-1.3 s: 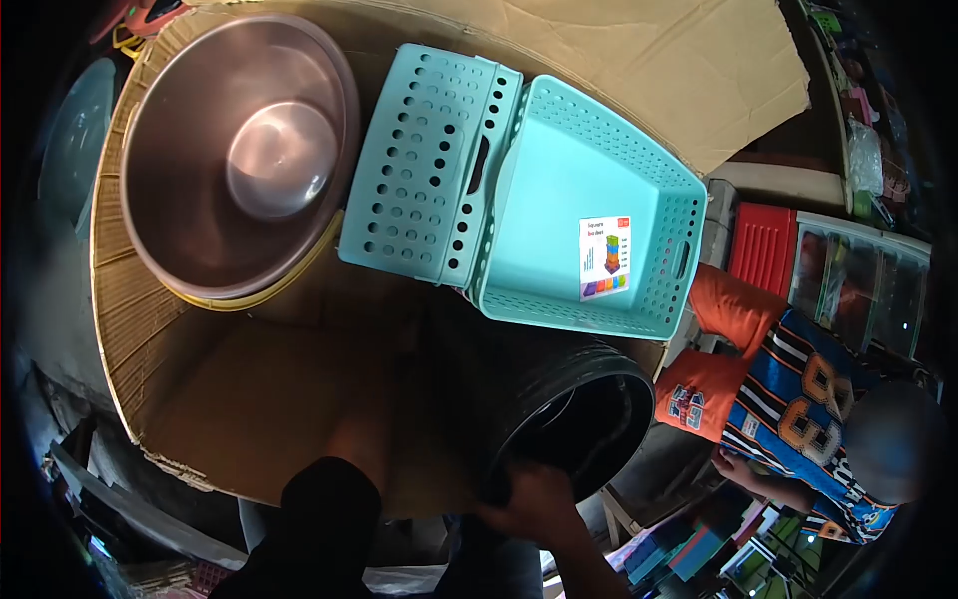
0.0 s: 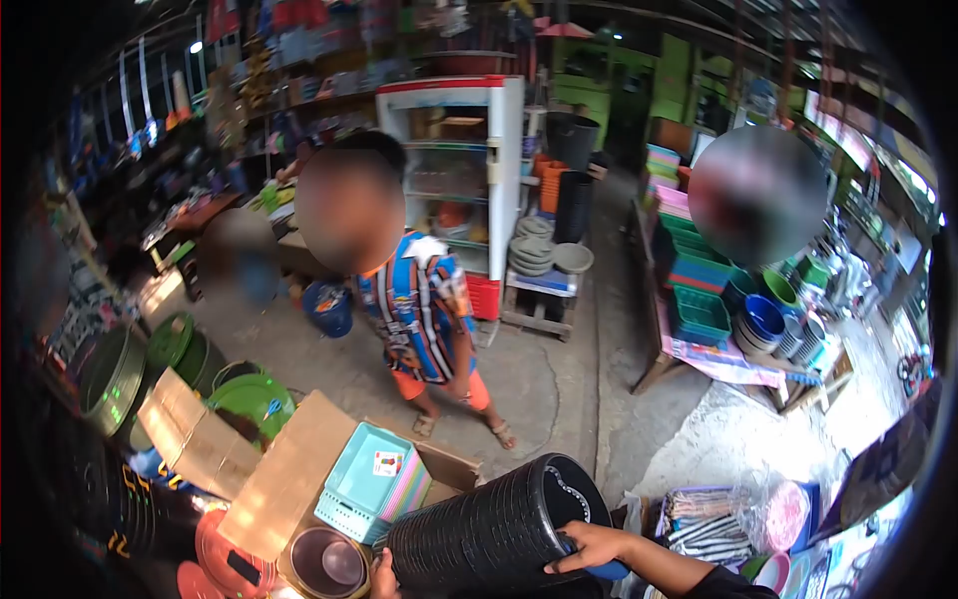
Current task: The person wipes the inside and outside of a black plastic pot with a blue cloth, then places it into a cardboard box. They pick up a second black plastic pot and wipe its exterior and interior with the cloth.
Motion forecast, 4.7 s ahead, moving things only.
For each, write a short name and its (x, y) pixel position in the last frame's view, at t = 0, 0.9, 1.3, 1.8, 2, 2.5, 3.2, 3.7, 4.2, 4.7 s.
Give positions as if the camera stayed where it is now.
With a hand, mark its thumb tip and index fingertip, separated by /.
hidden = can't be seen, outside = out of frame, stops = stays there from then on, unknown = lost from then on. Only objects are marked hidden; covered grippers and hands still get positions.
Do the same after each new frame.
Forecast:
stack of black plastic pots: (491, 527) (635, 367) (610, 292) (572, 235) (566, 236) (602, 244) (620, 246) (611, 268) (607, 289) (619, 271)
blue cloth: (606, 571) (714, 392) (675, 288) hidden hidden hidden (623, 197) (623, 215) (623, 232) (623, 248)
left hand: (384, 546)/(391, 547) (556, 365)/(548, 380) (548, 309)/(543, 318) (534, 276)/(537, 283) (552, 288)/(556, 294) (631, 292)/(632, 293) (646, 281)/(643, 282) (632, 298)/(628, 300) (622, 322)/(619, 323) (636, 277)/(634, 286)
right hand: (546, 571)/(542, 559) (685, 378)/(679, 374) (652, 283)/(646, 283) (609, 215)/(601, 216) (596, 203)/(586, 208) (609, 205)/(598, 213) (636, 210)/(630, 217) (636, 241)/(631, 245) (634, 264)/(628, 275) (634, 258)/(626, 269)

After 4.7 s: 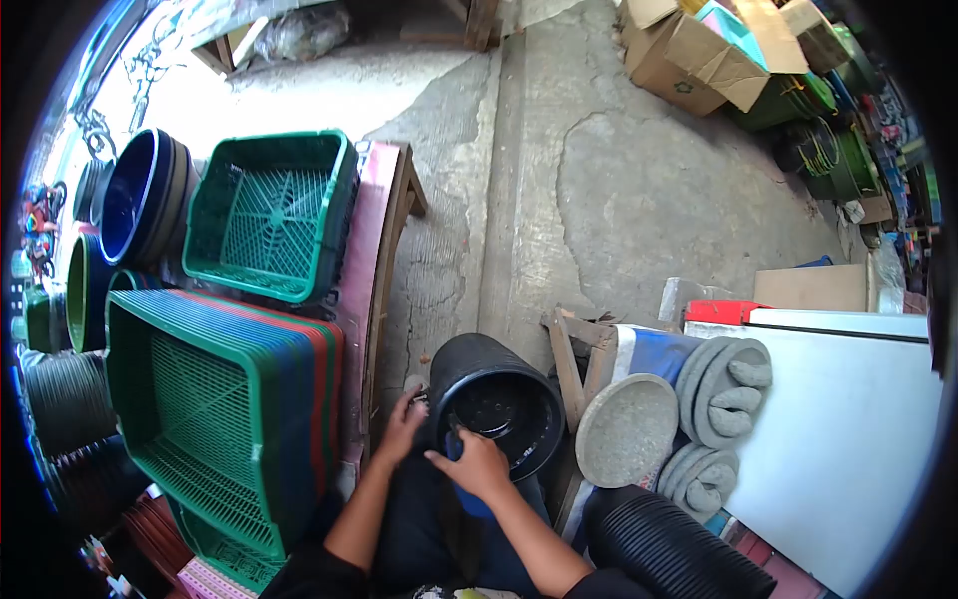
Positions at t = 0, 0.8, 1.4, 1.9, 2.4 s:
stack of black plastic pots: (491, 404) (463, 417) (459, 412) (452, 424) (458, 458)
blue cloth: (472, 497) (497, 479) (452, 495) (497, 490) (529, 501)
left hand: (420, 404)/(422, 391) (408, 428)/(397, 399) (412, 397)/(423, 369) (391, 440)/(377, 426) (393, 460)/(383, 425)
right hand: (433, 455)/(459, 426) (506, 445)/(528, 429) (473, 470)/(478, 474) (507, 455)/(522, 454) (547, 471)/(555, 466)

